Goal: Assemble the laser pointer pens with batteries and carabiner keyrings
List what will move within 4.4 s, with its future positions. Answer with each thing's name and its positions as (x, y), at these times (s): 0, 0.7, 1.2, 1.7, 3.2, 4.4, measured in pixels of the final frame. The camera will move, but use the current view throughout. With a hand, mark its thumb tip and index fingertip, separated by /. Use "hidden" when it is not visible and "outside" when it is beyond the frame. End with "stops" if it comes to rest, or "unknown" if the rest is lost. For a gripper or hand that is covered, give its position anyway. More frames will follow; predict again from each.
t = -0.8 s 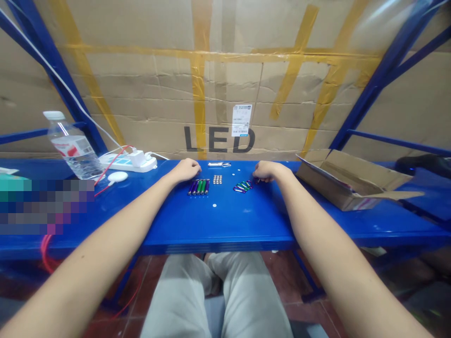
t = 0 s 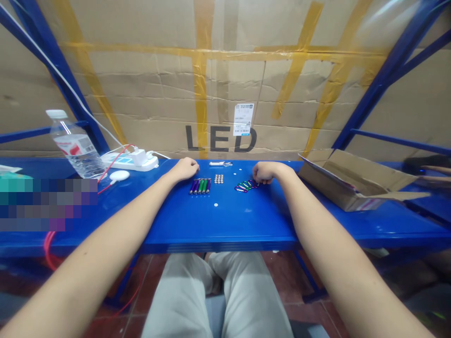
silver carabiner: (228, 164) (228, 164) (228, 164) (228, 164) (228, 164) (238, 160)
left hand: (198, 168)/(199, 172) (201, 164)/(203, 169) (212, 166)/(216, 166) (217, 166)/(217, 167) (223, 161)/(222, 171) (210, 169)/(210, 169)
right hand: (261, 183)/(257, 183) (257, 183)/(256, 184) (254, 168)/(253, 167) (244, 163)/(242, 163) (229, 164)/(228, 170) (236, 159)/(234, 165)

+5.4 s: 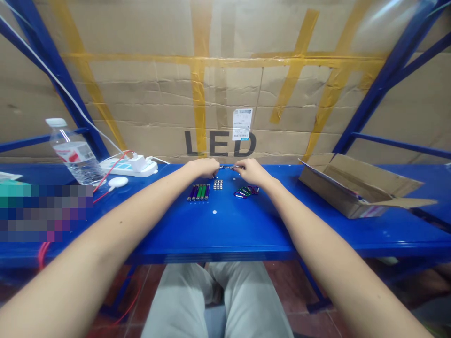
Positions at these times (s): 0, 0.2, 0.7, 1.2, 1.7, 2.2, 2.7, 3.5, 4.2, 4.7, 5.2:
silver laser pointer body: hidden hidden (205, 169) (210, 174) (202, 172) (195, 169) (187, 166) (187, 192) stops
silver carabiner: (236, 167) (235, 168) (233, 165) (223, 173) (226, 170) (226, 170) (237, 162) (236, 164) (233, 166) (222, 170) (223, 167)
left hand: (209, 176)/(210, 179) (207, 176)/(212, 177) (203, 172)/(207, 175) (205, 175)/(214, 178) (208, 175)/(220, 179) (208, 176)/(220, 180) (188, 174)/(190, 169) (185, 192)/(190, 191) (185, 184)/(189, 184) (221, 172)/(221, 172) (217, 171)/(217, 173)
right hand: (235, 168)/(234, 174) (235, 168)/(235, 175) (234, 166)/(234, 171) (224, 175)/(222, 178) (227, 173)/(225, 175) (227, 173)/(224, 176) (238, 164)/(236, 169) (236, 165)/(235, 172) (233, 167)/(234, 174) (218, 173)/(225, 177) (224, 166)/(225, 164)

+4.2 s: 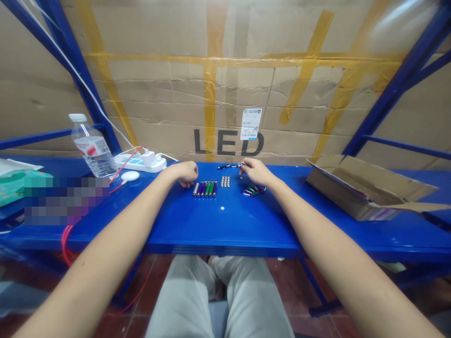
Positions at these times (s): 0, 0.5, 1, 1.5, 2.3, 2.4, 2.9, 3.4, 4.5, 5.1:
silver carabiner: (241, 164) (231, 168) (232, 165) (231, 166) (230, 162) (230, 162) (232, 164) (232, 171) (252, 173) (256, 173)
left hand: (194, 180)/(197, 180) (229, 170)/(230, 169) (226, 169)/(226, 170) (227, 168)/(225, 170) (228, 165)/(225, 167) (228, 164)/(225, 166) (229, 165)/(226, 167) (229, 169)/(229, 169) (192, 176)/(194, 176) (197, 181)/(198, 182)
right hand: (241, 165)/(241, 172) (227, 171)/(233, 175) (233, 164)/(234, 162) (231, 166)/(238, 164) (230, 160)/(236, 160) (230, 159)/(236, 159) (230, 158)/(235, 161) (232, 167)/(233, 169) (256, 172)/(253, 173) (259, 173)/(257, 173)

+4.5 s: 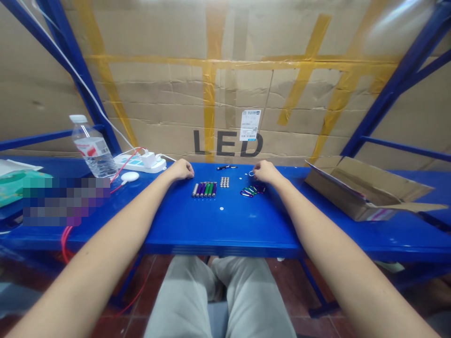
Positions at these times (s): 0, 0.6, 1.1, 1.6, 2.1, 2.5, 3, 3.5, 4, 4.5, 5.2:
silver carabiner: (252, 174) (256, 174) (260, 176) (268, 181) (271, 190) (269, 190) stops
left hand: (192, 177)/(193, 177) (196, 182)/(198, 183) (196, 181)/(199, 182) (198, 179)/(197, 179) (197, 179)/(197, 179) (198, 179)/(197, 179) (197, 179)/(197, 179) (198, 179)/(197, 179) (197, 172)/(201, 173) (223, 168)/(220, 171) (230, 165)/(232, 164)
right hand: (255, 173)/(253, 174) (259, 174)/(257, 173) (262, 176)/(264, 173) (268, 180)/(262, 178) (273, 192)/(273, 189) (271, 191)/(273, 189) (270, 190)/(273, 189) (270, 190)/(273, 189) (270, 182)/(274, 184) (267, 164)/(265, 166) (231, 167)/(228, 166)

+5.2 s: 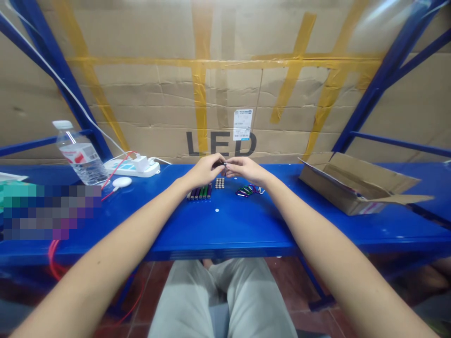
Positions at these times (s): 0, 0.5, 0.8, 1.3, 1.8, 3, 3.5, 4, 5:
black laser pointer body: (221, 163) (224, 169) (220, 174) (215, 170) hidden hidden (214, 166) (216, 172) (216, 173)
black carabiner: (225, 170) (229, 170) (228, 171) (232, 163) (241, 162) (242, 163) (238, 163) (227, 170) (229, 168)
left hand: (223, 166)/(226, 164) (222, 170)/(224, 172) (223, 172)/(220, 176) (223, 168)/(223, 172) (218, 173)/(221, 176) (215, 171)/(216, 174) (212, 168)/(216, 170) (211, 174)/(220, 176) (212, 176)/(221, 179)
right hand: (224, 168)/(222, 167) (228, 172)/(229, 174) (230, 171)/(225, 175) (234, 164)/(229, 166) (242, 163)/(239, 164) (243, 165)/(240, 167) (238, 164)/(236, 166) (229, 172)/(226, 173) (231, 171)/(228, 173)

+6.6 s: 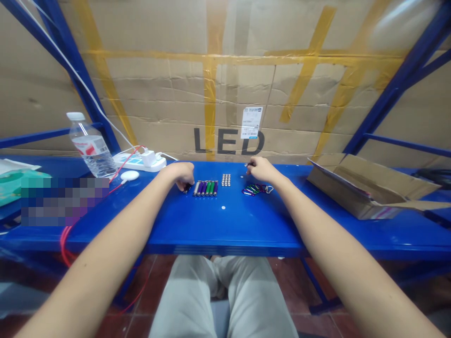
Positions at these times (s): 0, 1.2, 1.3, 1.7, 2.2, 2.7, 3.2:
black carabiner: (248, 165) (231, 170) (230, 170) (231, 167) (229, 170) (232, 167) (233, 166)
left hand: (192, 185)/(191, 184) (229, 171)/(231, 171) (226, 170)/(229, 171) (223, 167)/(225, 166) (224, 169)/(226, 167) (227, 168)/(225, 168) (228, 168)/(226, 169)
right hand: (248, 166)/(247, 170) (228, 172)/(232, 175) (228, 172)/(232, 176) (230, 174)/(223, 170) (226, 174)/(228, 177) (226, 171)/(229, 174) (229, 169)/(228, 172)

